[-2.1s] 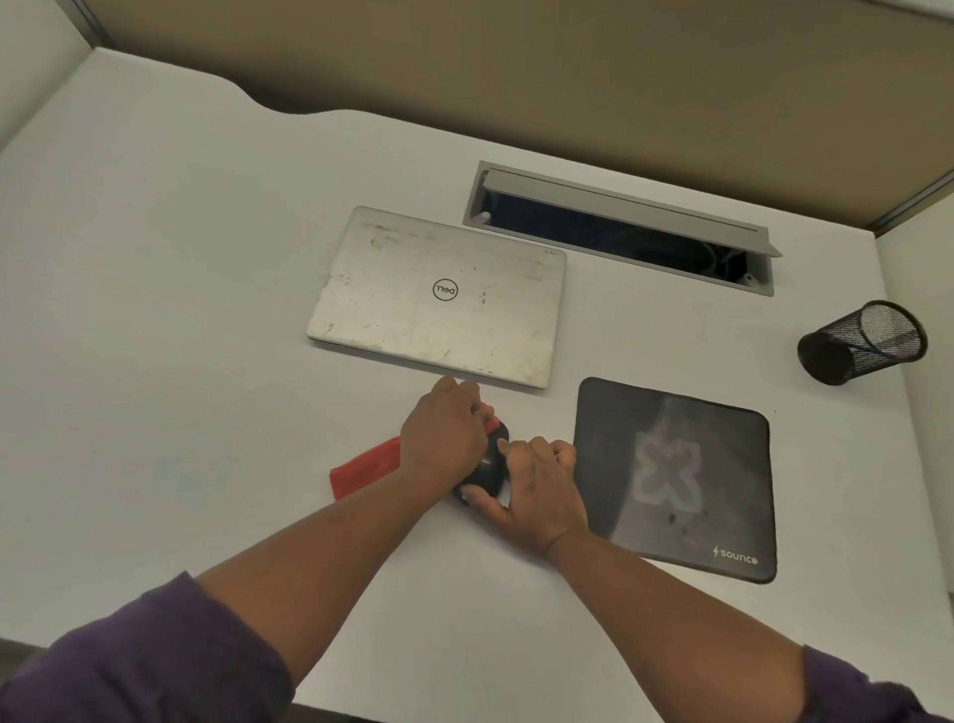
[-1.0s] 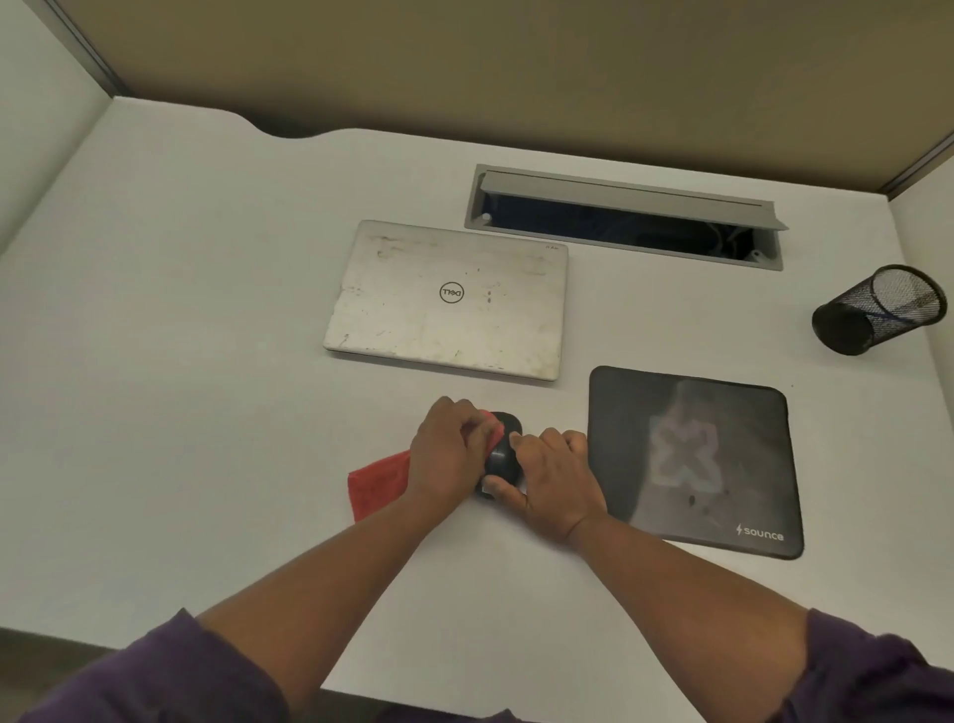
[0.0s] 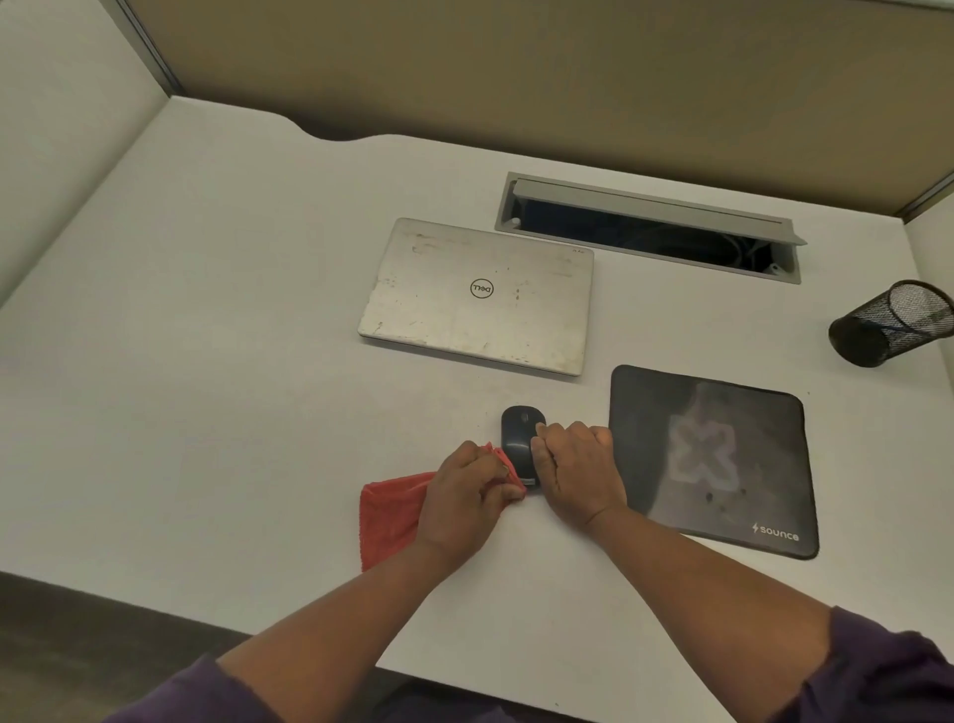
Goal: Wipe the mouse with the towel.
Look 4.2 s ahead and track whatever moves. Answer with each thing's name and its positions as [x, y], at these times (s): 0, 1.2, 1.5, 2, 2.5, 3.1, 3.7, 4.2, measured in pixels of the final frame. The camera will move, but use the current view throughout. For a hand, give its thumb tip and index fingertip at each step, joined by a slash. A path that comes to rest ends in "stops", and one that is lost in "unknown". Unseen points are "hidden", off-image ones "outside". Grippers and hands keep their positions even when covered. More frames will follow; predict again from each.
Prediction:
red towel: [402, 510] [410, 491] [393, 464] [433, 495] [473, 517] [474, 444] [487, 483] [482, 501]
black computer mouse: [520, 441] [523, 435] [522, 443] [530, 447] [533, 455] [523, 455] [528, 466] [526, 444]
left hand: [513, 489]/[504, 484] [518, 490]/[516, 474] [495, 478]/[496, 465] [532, 436]/[523, 433] [531, 425]/[523, 432] [543, 422]/[531, 410] [543, 394]/[536, 394] [508, 402]/[505, 402]

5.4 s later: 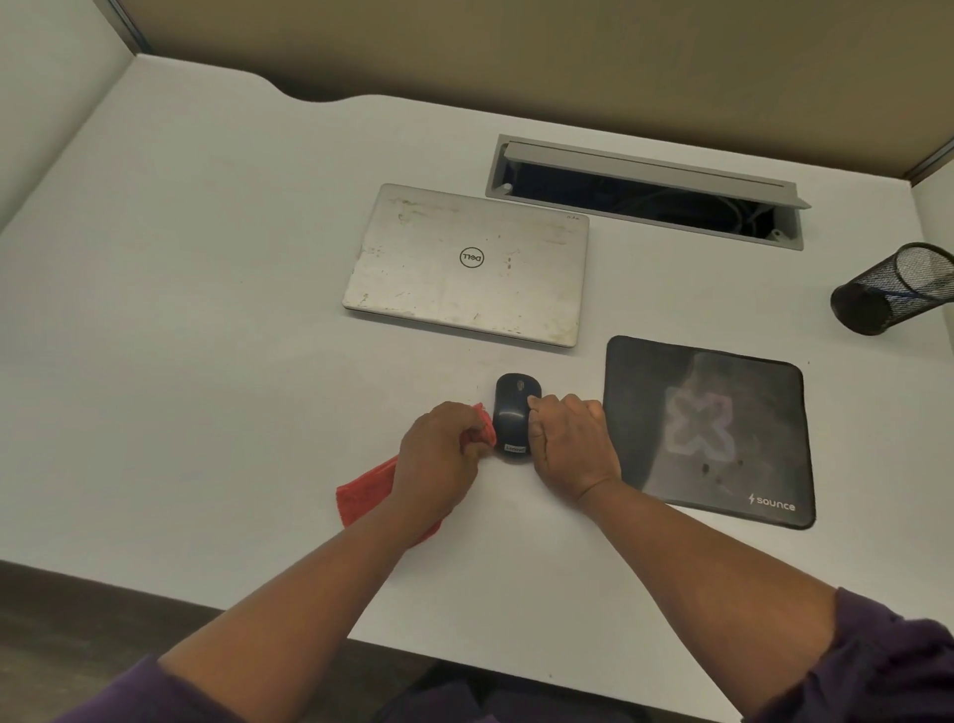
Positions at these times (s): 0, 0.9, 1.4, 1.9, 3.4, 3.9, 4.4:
red towel: [380, 486] [398, 415] [457, 484] [402, 478] [460, 514] [542, 524] [932, 608]
left hand: [478, 446]/[485, 437] [496, 380]/[510, 382] [508, 388]/[516, 390] [505, 431]/[514, 425] [485, 401]/[493, 404] [534, 387]/[555, 388] [788, 409]/[798, 453]
right hand: [537, 414]/[536, 407] [538, 415]/[536, 409] [538, 414]/[537, 411] [537, 416]/[536, 408] [534, 410]/[536, 413] [583, 421]/[562, 418] [807, 517]/[771, 494]

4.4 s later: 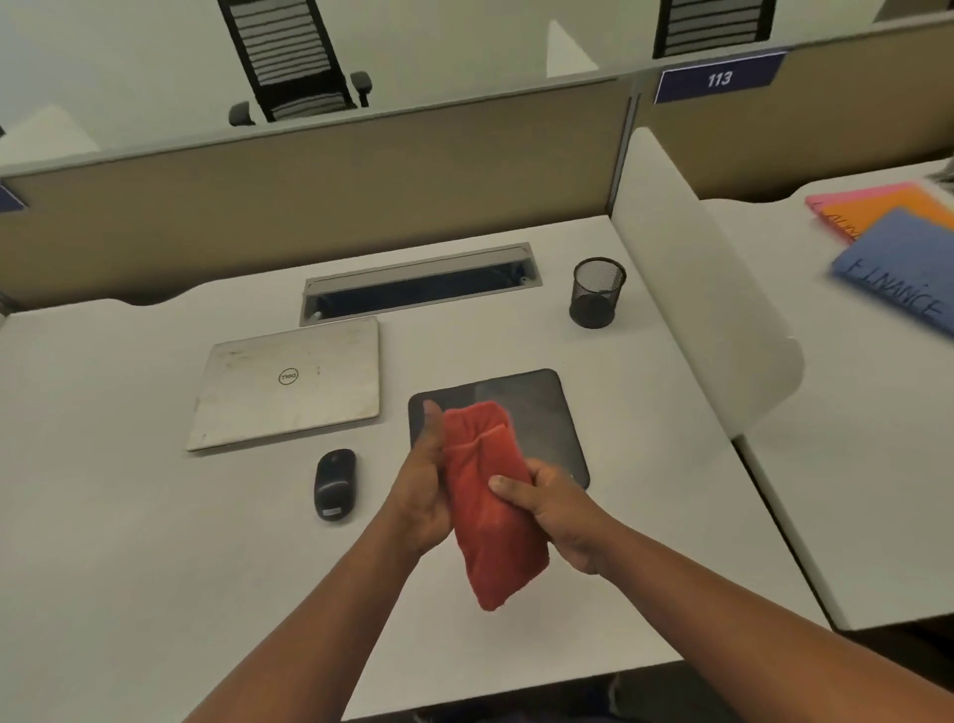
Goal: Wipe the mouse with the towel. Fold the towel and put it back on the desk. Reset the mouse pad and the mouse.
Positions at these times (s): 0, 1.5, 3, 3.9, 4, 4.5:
red towel: [492, 499] [653, 424] [652, 411] [659, 421] stops
black mouse pad: [522, 422] [522, 422] [522, 422] [522, 422] [522, 422] [495, 442]
left hand: [445, 406]/[498, 433] [637, 391]/[626, 389] [662, 476]/[648, 396] unknown
right hand: [489, 475]/[487, 469] [674, 420]/[670, 403] [663, 462]/[658, 405] [530, 426]/[513, 394] [514, 425]/[501, 390] [549, 431]/[563, 408]

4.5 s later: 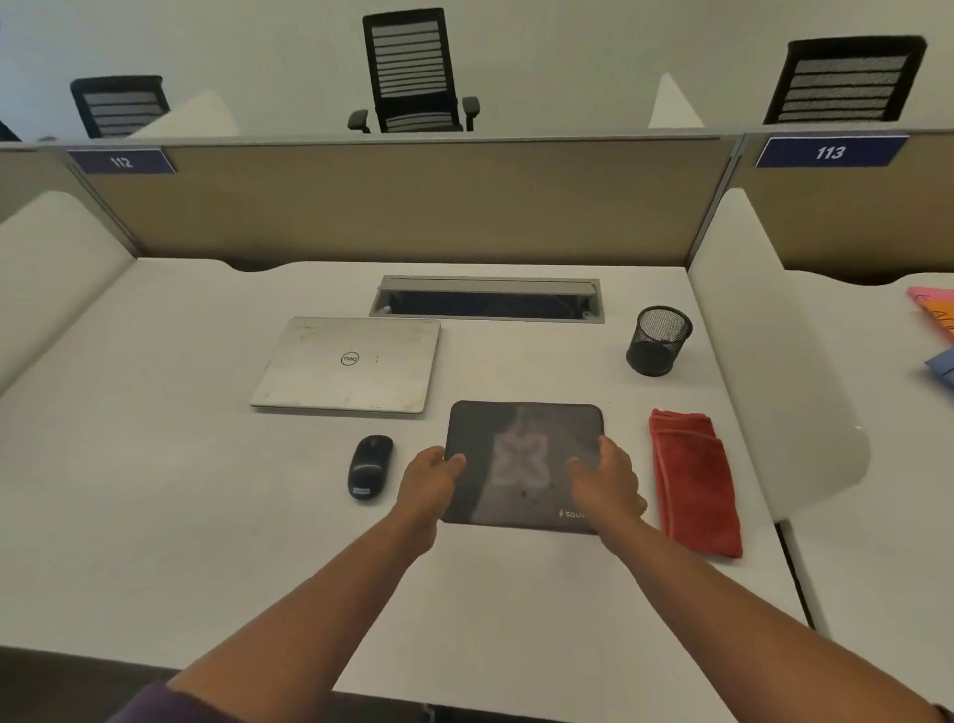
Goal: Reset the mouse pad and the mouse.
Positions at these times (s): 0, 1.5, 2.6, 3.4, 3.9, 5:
black computer mouse: [370, 467] [370, 467] [370, 467] [370, 467] [443, 461] [514, 475]
black mouse pad: [523, 464] [518, 482] stops
left hand: [457, 459]/[456, 461] [422, 501]/[424, 506] [346, 476]/[347, 470] [329, 457]/[334, 462] [406, 450]/[418, 452] [488, 462]/[504, 463]
right hand: [578, 465]/[597, 446] [607, 524]/[601, 522] [442, 497]/[430, 475] [380, 473]/[376, 466] [459, 467]/[449, 460] [540, 481]/[523, 470]

